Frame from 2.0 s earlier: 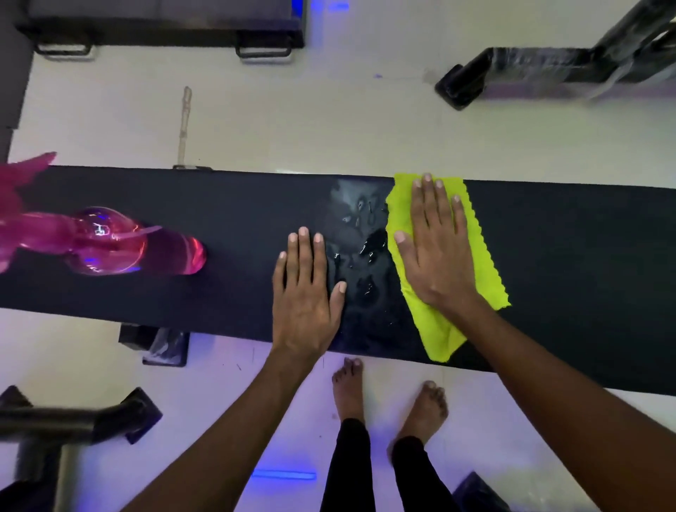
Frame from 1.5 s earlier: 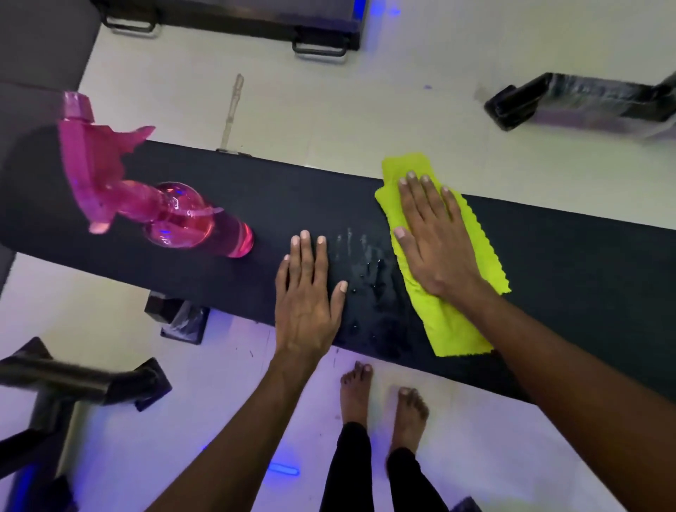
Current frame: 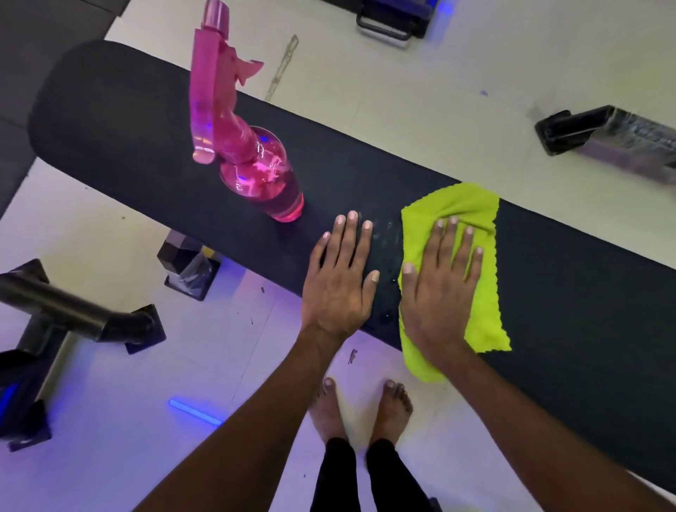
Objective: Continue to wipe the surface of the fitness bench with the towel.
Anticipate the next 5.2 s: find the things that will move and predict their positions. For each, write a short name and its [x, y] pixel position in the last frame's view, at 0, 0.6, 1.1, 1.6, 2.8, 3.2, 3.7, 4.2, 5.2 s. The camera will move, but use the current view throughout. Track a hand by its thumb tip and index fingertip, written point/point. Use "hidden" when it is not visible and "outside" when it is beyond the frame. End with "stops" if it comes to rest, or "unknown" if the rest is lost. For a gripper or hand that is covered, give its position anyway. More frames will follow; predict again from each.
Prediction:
yellow-green towel: [452, 277] [409, 272] [378, 279] [362, 259] [378, 242] [407, 266] [402, 234] [407, 237] [375, 250]
left hand: [371, 267]/[361, 222] [324, 299]/[303, 245] [311, 293]/[289, 243] [278, 285]/[268, 242] [296, 289]/[273, 245] [332, 281]/[323, 239] [363, 242]/[353, 247] [378, 230]/[373, 241] [342, 248]/[330, 252]
right hand: [414, 259]/[444, 223] [369, 248]/[374, 205] [335, 255]/[342, 211] [320, 266]/[345, 223] [364, 208]/[390, 169] [386, 274]/[418, 238] [448, 221]/[455, 219] [439, 231]/[450, 244] [398, 235]/[411, 237]

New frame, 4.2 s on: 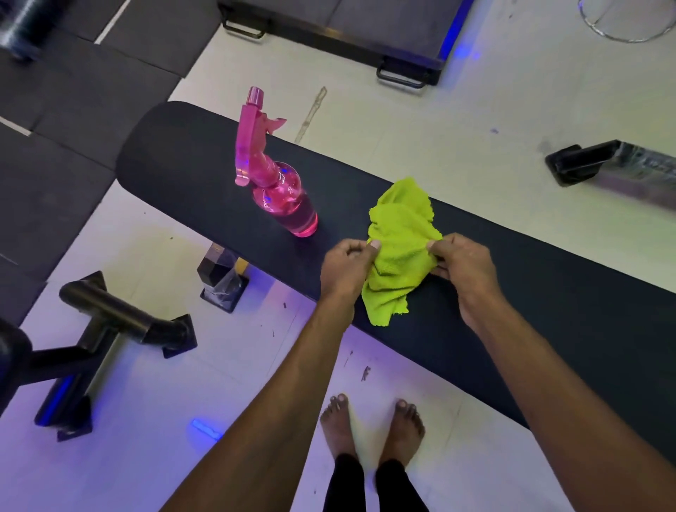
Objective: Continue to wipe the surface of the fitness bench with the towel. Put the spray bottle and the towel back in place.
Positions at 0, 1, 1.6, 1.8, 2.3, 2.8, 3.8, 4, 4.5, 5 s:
yellow-green towel: [400, 249] [375, 261] [375, 263] [375, 264] [385, 267] [419, 287] [386, 263] [376, 256] [341, 219] [58, 137]
pink spray bottle: [275, 182] [275, 182] [275, 182] [275, 182] [275, 182] [275, 182] [275, 182] [275, 182] [276, 171] outside
left hand: [376, 243]/[373, 253] [347, 258]/[338, 262] [340, 262]/[346, 265] [338, 263]/[348, 260] [343, 250]/[345, 253] [372, 252]/[367, 249] [310, 255]/[302, 238] [289, 227]/[226, 187] [278, 146]/[275, 116] unknown
right hand: [427, 245]/[435, 255] [396, 249]/[408, 252] [386, 247]/[400, 250] [379, 245]/[402, 247] [416, 243]/[416, 243] [451, 271]/[464, 259] [395, 248]/[403, 246] [374, 237]/[378, 227] [349, 198]/[348, 197] [51, 67]/[32, 60]

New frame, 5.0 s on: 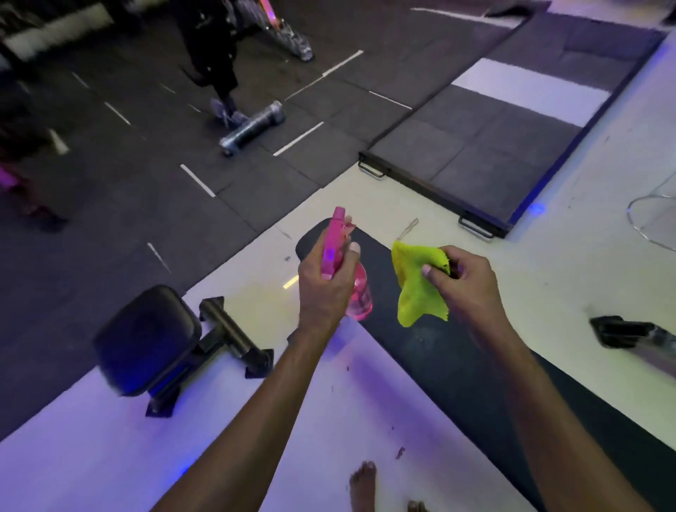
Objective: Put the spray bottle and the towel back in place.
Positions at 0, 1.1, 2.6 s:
yellow-green towel: [419, 282] outside [142, 316]
pink spray bottle: [346, 270] outside [71, 334]
left hand: [353, 244]/[348, 224] outside [75, 321]/[47, 325]
right hand: [424, 269]/[424, 269] outside [145, 343]/[152, 324]

